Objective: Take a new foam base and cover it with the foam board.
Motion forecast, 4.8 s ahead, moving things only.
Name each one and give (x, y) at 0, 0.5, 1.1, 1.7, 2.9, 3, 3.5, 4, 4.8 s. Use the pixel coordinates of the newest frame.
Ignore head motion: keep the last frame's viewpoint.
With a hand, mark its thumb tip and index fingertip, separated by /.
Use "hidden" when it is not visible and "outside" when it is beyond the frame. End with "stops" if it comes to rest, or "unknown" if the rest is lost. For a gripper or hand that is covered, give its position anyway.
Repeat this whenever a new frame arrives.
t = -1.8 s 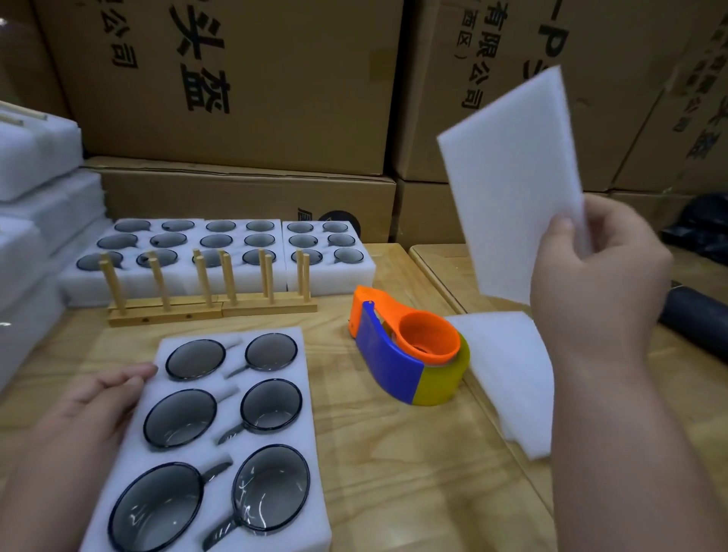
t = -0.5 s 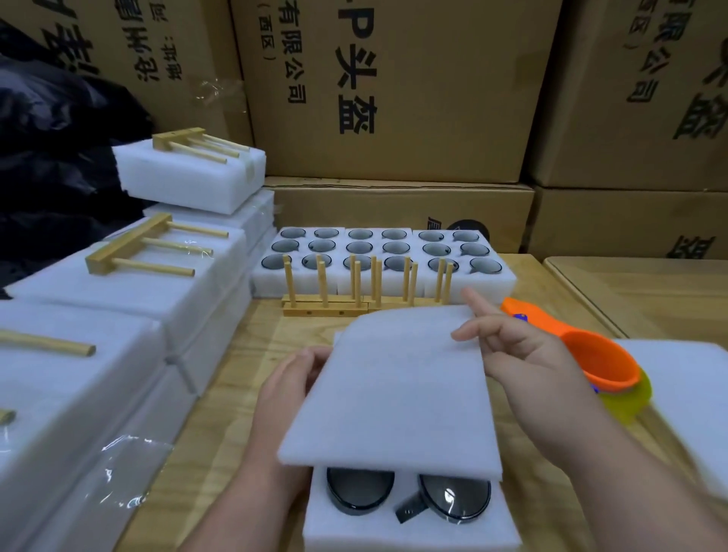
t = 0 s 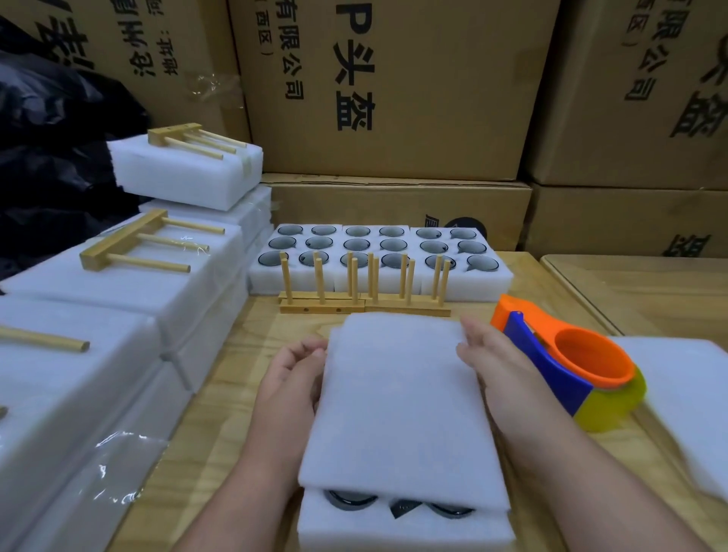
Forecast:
white foam sheet: (402, 407) (399, 406) (401, 406) (418, 412) (421, 419) stops
foam base holding six glass cups: (402, 450) (402, 450) (405, 441) (418, 442) stops
three-peg wooden frame: (407, 295) (407, 295) (407, 295) (407, 295) (407, 295) (407, 295) (407, 295) (407, 299) (418, 284)
left hand: (325, 357)/(332, 349) (327, 377)/(337, 331) (342, 391)/(349, 316) (348, 413)/(352, 324) (324, 355)/(327, 332) (306, 344)/(317, 334) (311, 338)/(323, 345) (302, 345)/(322, 354) (310, 343)/(323, 359)
right hand: (454, 349)/(451, 314) (440, 377)/(431, 326) (443, 372)/(443, 318) (457, 374)/(445, 318) (477, 358)/(458, 310) (485, 346)/(459, 313) (419, 258)/(409, 256) (418, 268)/(413, 274) (476, 272)/(473, 267)

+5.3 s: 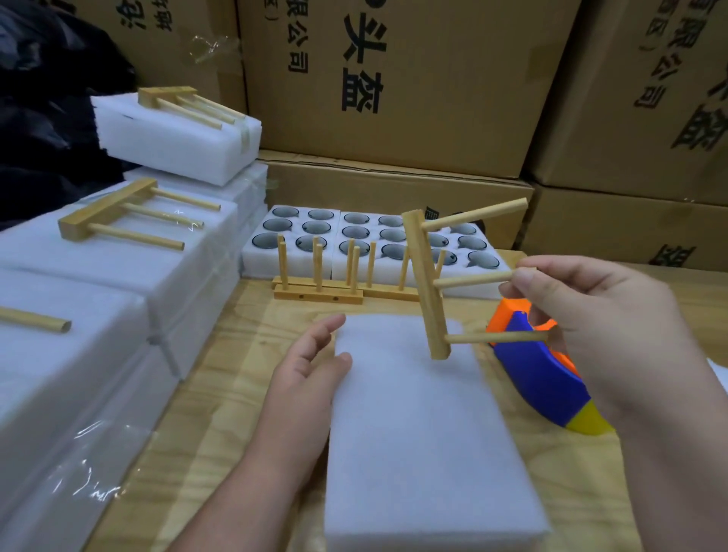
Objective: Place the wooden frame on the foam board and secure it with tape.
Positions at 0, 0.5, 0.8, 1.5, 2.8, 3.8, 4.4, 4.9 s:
three-peg wooden frame: (455, 282) (415, 360) (420, 377) (418, 377) (423, 393) stops
orange and blue tape dispenser: (552, 370) (552, 370) (552, 370) (552, 370) (552, 370) (550, 345) (540, 243) (505, 283)
left hand: (349, 361)/(350, 318) (348, 364)/(353, 316) (347, 364)/(352, 315) (365, 389)/(346, 312) (340, 350)/(350, 328) (335, 345)/(334, 348) (324, 324)/(319, 336) (400, 250)/(397, 256)
right hand: (525, 269)/(515, 273) (461, 343)/(454, 349) (469, 333)/(474, 357) (417, 391)/(407, 362) (497, 298)/(497, 285) (534, 343)/(564, 294) (573, 251)/(536, 228) (560, 241)/(511, 234)

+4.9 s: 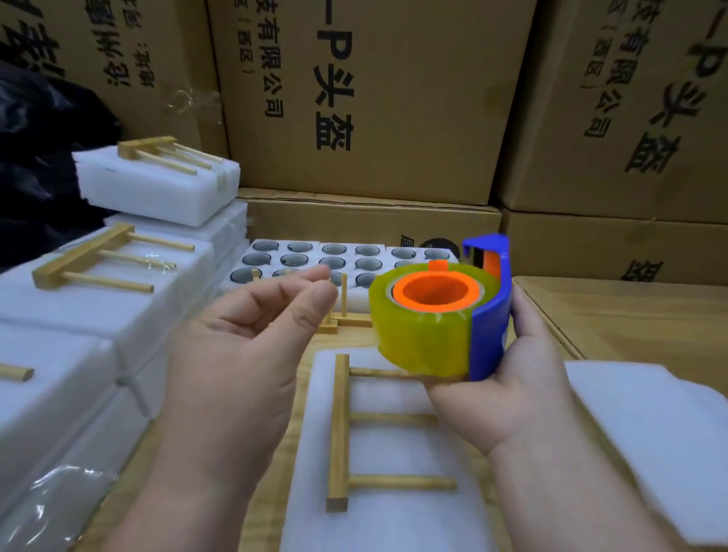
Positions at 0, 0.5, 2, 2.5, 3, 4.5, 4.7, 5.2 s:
orange and blue tape dispenser: (446, 313) (444, 301) (393, 310) (401, 292) (370, 329) (335, 353) (323, 349) (283, 338)
left hand: (323, 295)/(325, 299) (375, 315)/(371, 312) (355, 316)/(314, 229) (326, 322)/(350, 275) (322, 336)/(360, 305) (338, 337)/(325, 309) (320, 327)/(321, 288) (302, 311)/(304, 313)
right hand: (497, 271)/(456, 266) (506, 281)/(456, 275) (389, 374)/(411, 353) (385, 366)/(400, 335) (363, 410)/(362, 368) (369, 424)/(387, 399) (380, 431)/(399, 392) (393, 413)/(394, 368)

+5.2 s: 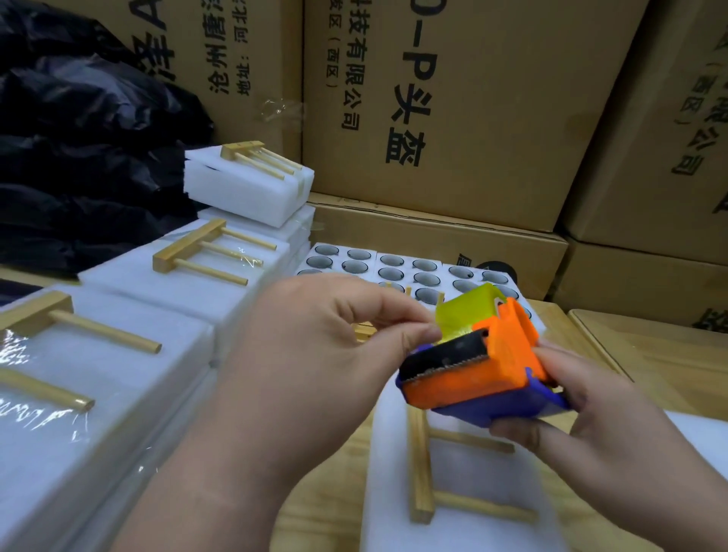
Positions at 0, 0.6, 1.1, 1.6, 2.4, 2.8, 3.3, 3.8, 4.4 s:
orange and blue tape dispenser: (478, 359) (685, 340) (617, 275) (560, 270) (523, 302) (544, 317) (579, 371) (585, 417) (706, 458)
left hand: (435, 328)/(439, 331) (351, 288)/(355, 307) (332, 335)/(333, 353) (357, 398)/(352, 411) (359, 446)/(352, 472) (360, 385)/(367, 370) (533, 445)/(434, 318) (554, 498)/(467, 351) (546, 488)/(471, 361)
right hand: (494, 437)/(488, 392) (711, 291)/(684, 311) (491, 185)/(547, 247) (431, 213)/(505, 237) (406, 257)/(475, 271) (431, 268)/(496, 284) (491, 302)/(565, 328) (523, 352)/(587, 382) (658, 383)/(672, 423)

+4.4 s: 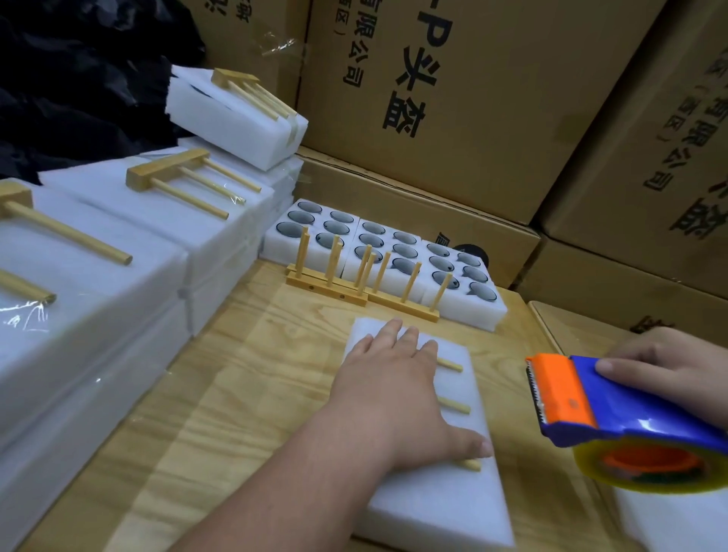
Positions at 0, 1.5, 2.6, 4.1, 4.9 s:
orange and blue tape dispenser: (626, 423) (620, 444) (544, 451) (582, 418) (582, 418)
left hand: (488, 437)/(439, 325) (491, 440)/(462, 360) (494, 439)/(468, 366) (461, 394)/(467, 369) (464, 398)/(471, 370)
right hand: (600, 356)/(603, 396) (538, 392)/(597, 414) (494, 374)/(498, 385) (506, 355)/(484, 334) (452, 390)/(456, 344)

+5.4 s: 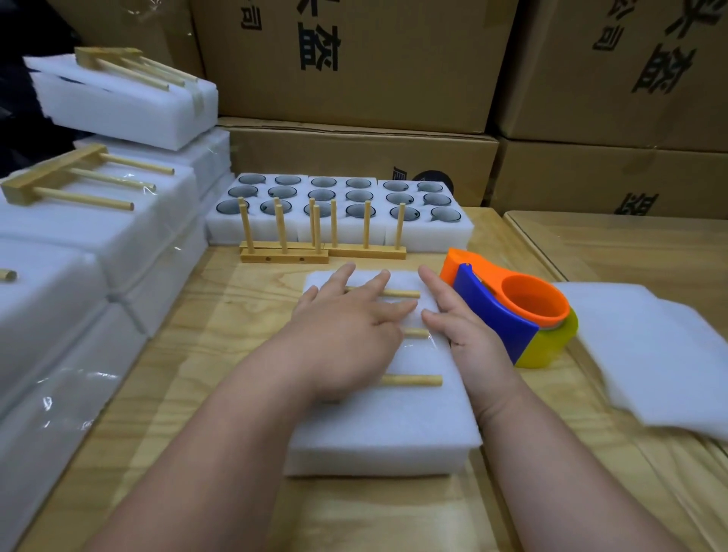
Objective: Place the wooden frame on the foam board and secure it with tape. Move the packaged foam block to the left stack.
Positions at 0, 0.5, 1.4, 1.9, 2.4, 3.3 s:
white foam sheet: (381, 362) (382, 355) hidden hidden hidden (28, 98)
foam base holding six glass cups: (380, 389) (380, 384) hidden hidden hidden (38, 150)
three-peg wooden frame: (387, 333) (366, 331) hidden hidden hidden (10, 81)
left hand: (400, 314)/(431, 288) (322, 376)/(337, 372) unknown

